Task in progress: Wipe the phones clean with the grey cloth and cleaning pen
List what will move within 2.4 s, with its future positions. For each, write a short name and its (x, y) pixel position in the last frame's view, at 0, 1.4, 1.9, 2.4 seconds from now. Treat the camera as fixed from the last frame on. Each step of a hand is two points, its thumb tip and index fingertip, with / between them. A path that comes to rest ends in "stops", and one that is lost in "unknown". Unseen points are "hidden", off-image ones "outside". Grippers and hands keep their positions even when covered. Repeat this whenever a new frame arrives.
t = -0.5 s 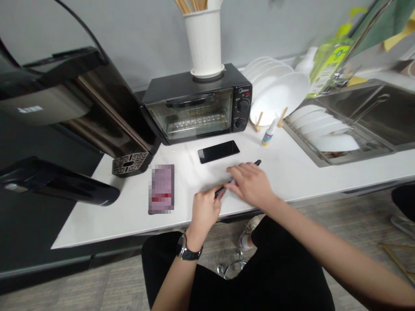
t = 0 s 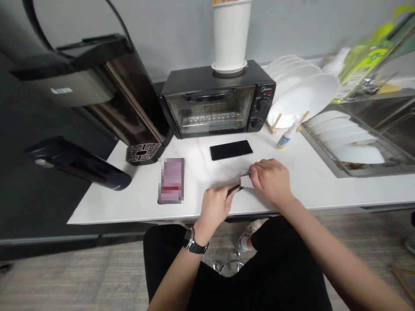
black phone with dark case: (237, 187) (255, 173) stops
grey cloth: (246, 177) (219, 183) (217, 188) (214, 194)
right hand: (241, 171)/(242, 180) (224, 181)/(225, 184) (225, 183)/(228, 187) (223, 193)/(222, 183)

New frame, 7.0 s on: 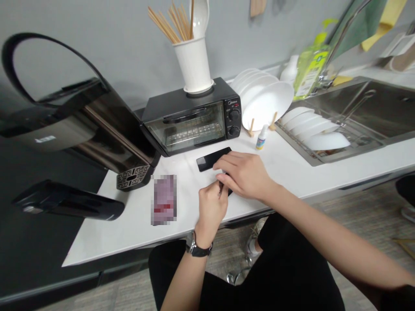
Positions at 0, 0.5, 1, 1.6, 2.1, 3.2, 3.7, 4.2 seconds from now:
black phone with dark case: (226, 187) (227, 187) (228, 186) (232, 181) (238, 157) (230, 184) (228, 189) (225, 194)
grey cloth: hidden (244, 159) (236, 164) (227, 169) (217, 186) (240, 174) (232, 183) (255, 174)
right hand: (207, 187)/(210, 177) (204, 191)/(205, 183) (219, 166)/(206, 163) (224, 168)/(221, 167) (214, 178)/(214, 175) (243, 171)/(240, 177) (214, 198)/(205, 189) (227, 188)/(222, 185)

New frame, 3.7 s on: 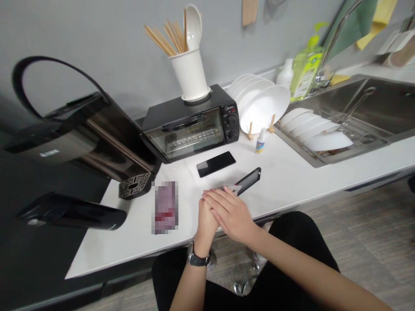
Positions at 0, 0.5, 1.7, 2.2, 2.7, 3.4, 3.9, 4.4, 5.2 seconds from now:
black phone with dark case: (228, 194) (226, 199) (229, 190) (229, 195) (246, 179) (249, 181) (232, 193) (252, 175) (247, 182)
grey cloth: (232, 188) (255, 178) (240, 184) (241, 188) (223, 184) (240, 186) (243, 189) (225, 194) (240, 186)
right hand: (215, 204)/(205, 194) (227, 193)/(222, 190) (240, 173)/(245, 180) (242, 186)/(245, 184) (208, 211)/(202, 195) (214, 196)/(213, 197) (247, 171)/(247, 179) (225, 188)/(227, 188) (211, 197)/(213, 198)

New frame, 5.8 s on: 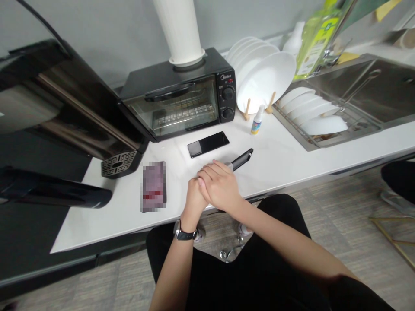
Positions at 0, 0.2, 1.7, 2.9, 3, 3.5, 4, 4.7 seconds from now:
black phone with dark case: (237, 162) hidden (242, 161) (240, 163) (217, 176) (243, 160) (238, 164) hidden
grey cloth: (229, 166) hidden (209, 181) (205, 180) (221, 169) (208, 178) (230, 166) (232, 166)
right hand: (197, 180)/(197, 180) (210, 178)/(205, 171) (206, 192)/(208, 167) (204, 182)/(203, 172) (221, 168)/(222, 166) (210, 178)/(211, 169) (202, 182)/(202, 177) (199, 181)/(199, 175)

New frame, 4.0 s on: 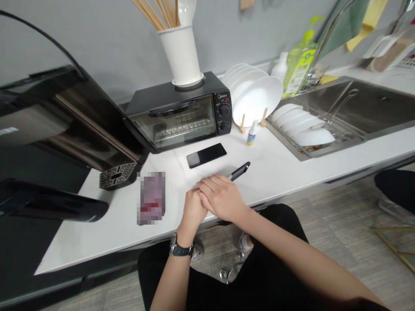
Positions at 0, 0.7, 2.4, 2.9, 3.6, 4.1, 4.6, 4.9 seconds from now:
black phone with dark case: (235, 175) hidden (223, 183) (225, 183) (239, 176) (236, 175) (228, 180) (223, 183)
right hand: (201, 192)/(201, 188) (199, 192)/(198, 186) (230, 166)/(234, 175) (225, 170)/(228, 174) (207, 185)/(204, 185) (203, 186)/(202, 186) (201, 190)/(200, 188) (227, 168)/(227, 178)

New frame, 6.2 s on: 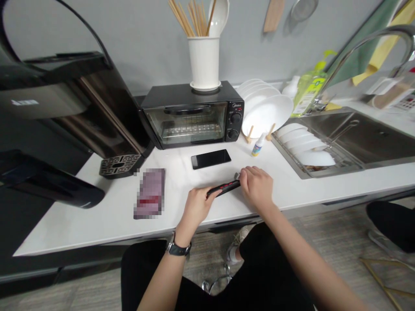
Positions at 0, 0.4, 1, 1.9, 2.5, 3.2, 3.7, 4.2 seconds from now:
black phone with dark case: (228, 186) (228, 186) (223, 188) (226, 187) (220, 190) (241, 180) stops
grey cloth: (237, 176) (239, 176) (230, 183) (235, 179) (225, 185) (230, 182) (221, 183) (230, 180)
left hand: (217, 191)/(220, 191) (216, 191)/(219, 192) (215, 191)/(219, 192) (213, 191)/(218, 194) (212, 192)/(217, 192) (207, 198)/(210, 203) unknown
right hand: (235, 175)/(234, 182) (236, 176)/(233, 180) (230, 179)/(228, 182) (233, 178)/(229, 176) (229, 182)/(224, 177) (197, 192)/(200, 192) (191, 197)/(192, 186) (203, 192)/(204, 189)

